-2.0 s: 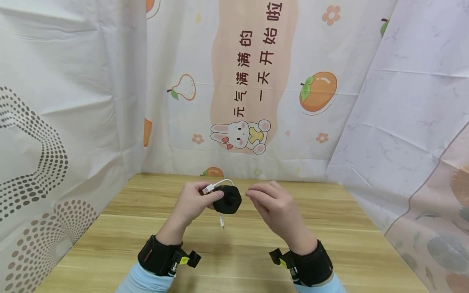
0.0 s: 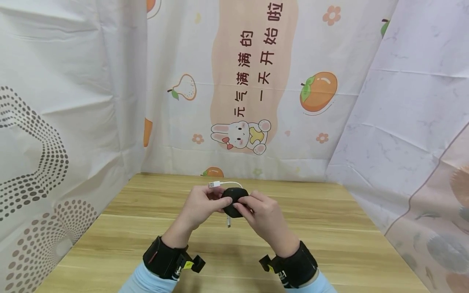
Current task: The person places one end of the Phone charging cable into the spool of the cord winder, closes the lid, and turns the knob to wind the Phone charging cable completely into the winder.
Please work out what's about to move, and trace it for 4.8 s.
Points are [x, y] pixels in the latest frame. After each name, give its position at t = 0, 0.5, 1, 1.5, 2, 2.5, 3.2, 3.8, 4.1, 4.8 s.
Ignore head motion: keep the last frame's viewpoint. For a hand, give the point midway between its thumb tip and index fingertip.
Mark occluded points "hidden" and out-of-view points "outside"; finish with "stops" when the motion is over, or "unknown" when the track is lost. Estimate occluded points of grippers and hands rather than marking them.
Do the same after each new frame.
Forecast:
black cord winder: [235, 202] [230, 196] [230, 202] [230, 206] [235, 200] [239, 198] [231, 197] [228, 208] [227, 212] [235, 202]
left hand: [234, 199] [226, 193] [228, 196] [231, 201] [235, 199] [239, 197] [229, 197] [230, 202] [231, 206] [237, 201]
right hand: [240, 207] [246, 202] [247, 203] [237, 211] [240, 203] [244, 199] [241, 201] [239, 209] [235, 215] [240, 204]

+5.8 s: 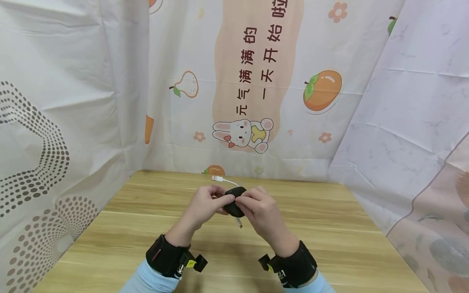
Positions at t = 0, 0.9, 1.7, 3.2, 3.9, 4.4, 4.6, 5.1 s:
black cord winder: [235, 201] [237, 198] [238, 198] [238, 200] [238, 199] [232, 202] [233, 204] [237, 214]
white phone charging cable: [226, 181] [224, 187] [225, 186] [228, 181] [233, 179] [229, 178] [231, 180] [240, 189]
left hand: [237, 198] [235, 200] [236, 200] [235, 198] [236, 198] [230, 195] [233, 198] [241, 207]
right hand: [240, 204] [245, 207] [247, 206] [246, 206] [247, 205] [251, 202] [247, 207] [244, 218]

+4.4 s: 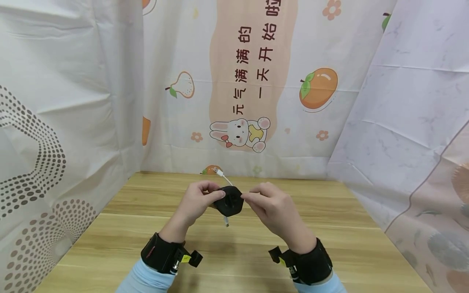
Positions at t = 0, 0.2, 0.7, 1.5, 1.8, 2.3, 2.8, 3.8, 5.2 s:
black cord winder: [229, 201] [230, 204] [234, 213] [236, 200] [237, 202] [237, 197] [236, 195] [234, 199] [237, 197]
white phone charging cable: [225, 177] [227, 179] [237, 188] [231, 179] [226, 185] [227, 181] [230, 180] [228, 180] [232, 180]
left hand: [227, 194] [230, 197] [238, 206] [237, 197] stops
right hand: [247, 201] [243, 206] [241, 217] [242, 205] [243, 208] [246, 205] [246, 203] [244, 205] [247, 202]

